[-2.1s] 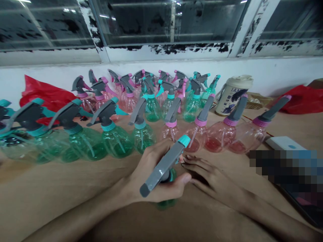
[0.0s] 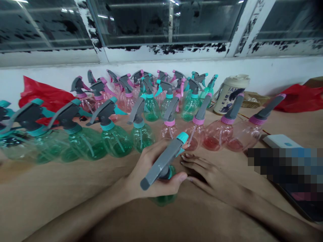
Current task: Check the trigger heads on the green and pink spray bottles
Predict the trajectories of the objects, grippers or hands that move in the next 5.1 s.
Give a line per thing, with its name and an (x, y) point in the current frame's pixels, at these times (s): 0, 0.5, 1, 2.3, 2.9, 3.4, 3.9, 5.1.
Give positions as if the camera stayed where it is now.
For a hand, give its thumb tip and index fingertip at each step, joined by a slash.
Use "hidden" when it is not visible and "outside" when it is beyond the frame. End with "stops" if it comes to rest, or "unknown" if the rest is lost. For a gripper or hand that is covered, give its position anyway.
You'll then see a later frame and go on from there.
green spray bottle with grey trigger head: (164, 180) (165, 176) (81, 191) hidden (18, 150) stops
green spray bottle with grey trigger head: (11, 141) (11, 141) (11, 141) (11, 141) (14, 156) (33, 181) (67, 226) (180, 183)
left hand: (182, 173)/(185, 151) (170, 187)/(169, 163) (17, 229)/(27, 193) unknown
right hand: (190, 179)/(182, 164) (188, 181)/(180, 165) (154, 194)/(151, 176) (87, 211)/(89, 202) (97, 217)/(98, 206) (94, 226)/(98, 211) (119, 235)/(125, 180) (175, 221)/(170, 161)

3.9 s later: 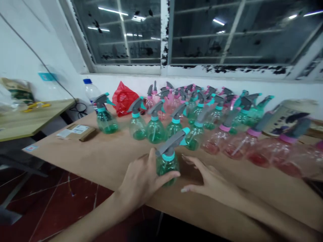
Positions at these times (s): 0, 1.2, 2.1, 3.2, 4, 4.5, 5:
green spray bottle with grey trigger head: (168, 164) (242, 165) stops
left hand: (185, 174)/(167, 160) (247, 153)/(248, 148) (254, 153)/(254, 154) (258, 156)/(262, 153) stops
right hand: (185, 189)/(184, 158) (234, 192)/(228, 152) (228, 193)/(228, 156) (228, 190)/(228, 158) (228, 192)/(228, 157) (228, 192)/(229, 156) (228, 192)/(231, 159)

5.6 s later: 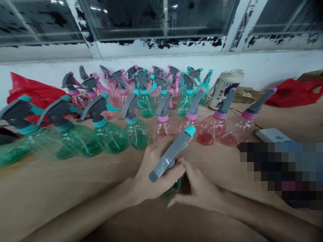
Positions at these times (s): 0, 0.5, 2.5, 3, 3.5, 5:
green spray bottle with grey trigger head: (171, 175) (169, 175) (156, 171) (156, 173) (156, 174) outside
left hand: (180, 160)/(180, 160) (178, 159)/(181, 157) (163, 156)/(164, 154) unknown
right hand: (169, 208)/(170, 159) (176, 204)/(168, 159) (181, 174)/(176, 160) (182, 171)/(176, 160) (181, 172)/(177, 159) (140, 194)/(139, 187)

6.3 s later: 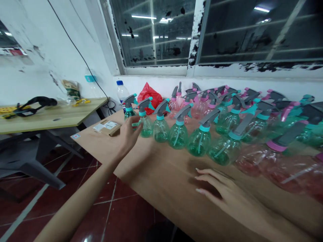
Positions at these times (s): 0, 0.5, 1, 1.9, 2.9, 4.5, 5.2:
green spray bottle with grey trigger head: (161, 126) (161, 126) (159, 142) (291, 214) (287, 188) hidden (294, 189)
left hand: (142, 123)/(141, 119) (163, 126)/(160, 117) (163, 142)/(155, 134) outside (299, 176)/(303, 175) unknown
right hand: (201, 189)/(197, 181) (207, 198)/(201, 186) (237, 204)/(226, 183) outside/(274, 200) (298, 213)/(282, 193) (296, 212)/(279, 193) (293, 217)/(277, 193)

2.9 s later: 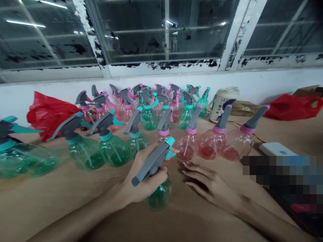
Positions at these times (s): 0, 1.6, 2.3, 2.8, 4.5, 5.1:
right hand: (191, 184)/(182, 172) (189, 185)/(181, 173) (189, 190)/(181, 173) (188, 199)/(180, 174) unknown

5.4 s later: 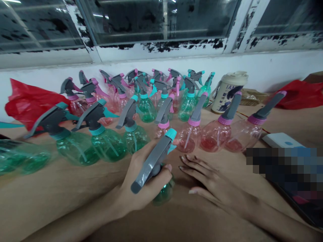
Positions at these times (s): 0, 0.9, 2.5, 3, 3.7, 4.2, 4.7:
green spray bottle with grey trigger head: (160, 179) (160, 179) (163, 181) (118, 224) outside (19, 171) (10, 172)
left hand: (167, 164)/(176, 151) (168, 162)/(170, 147) (176, 180)/(167, 138) (134, 224)/(132, 194) (14, 189)/(3, 181) (35, 165)/(25, 154) unknown
right hand: (191, 192)/(181, 169) (192, 191)/(181, 169) (190, 193)/(180, 168) (187, 193)/(180, 178) (142, 216)/(141, 212) (143, 230)/(141, 227) (141, 227)/(135, 222)

